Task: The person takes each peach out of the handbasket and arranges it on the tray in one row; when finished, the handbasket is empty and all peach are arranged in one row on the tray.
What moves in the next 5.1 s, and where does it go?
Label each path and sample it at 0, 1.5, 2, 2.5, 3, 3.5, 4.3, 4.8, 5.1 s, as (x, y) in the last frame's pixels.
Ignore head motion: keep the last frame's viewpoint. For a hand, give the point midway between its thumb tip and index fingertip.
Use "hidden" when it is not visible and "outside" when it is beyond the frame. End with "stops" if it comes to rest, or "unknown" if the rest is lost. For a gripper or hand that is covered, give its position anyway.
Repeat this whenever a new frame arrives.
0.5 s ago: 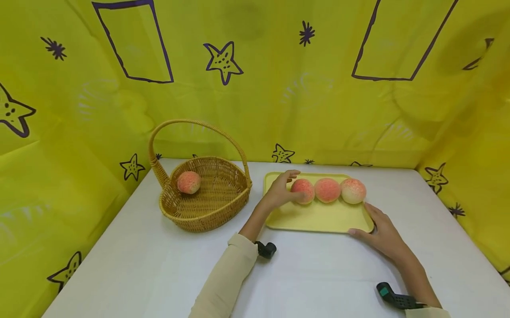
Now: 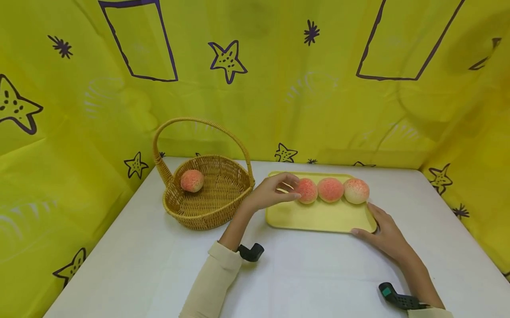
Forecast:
pink peach: (192, 181) (192, 181) (194, 178) (202, 184) (201, 184) (200, 180) (211, 178) (232, 186) (252, 193)
left hand: (303, 189) (198, 166) (200, 170) (205, 179) (203, 182) (205, 177) (220, 178) (241, 186) (261, 193)

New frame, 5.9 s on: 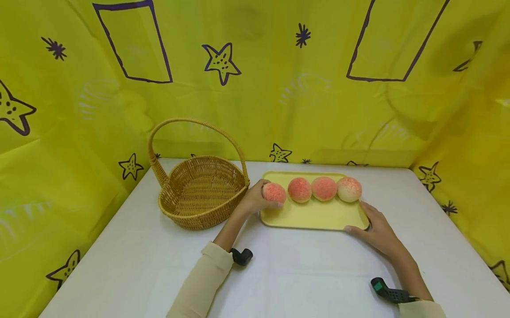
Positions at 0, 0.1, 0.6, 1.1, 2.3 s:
left hand: (280, 195) (281, 194) (282, 190) (280, 186) (278, 183)

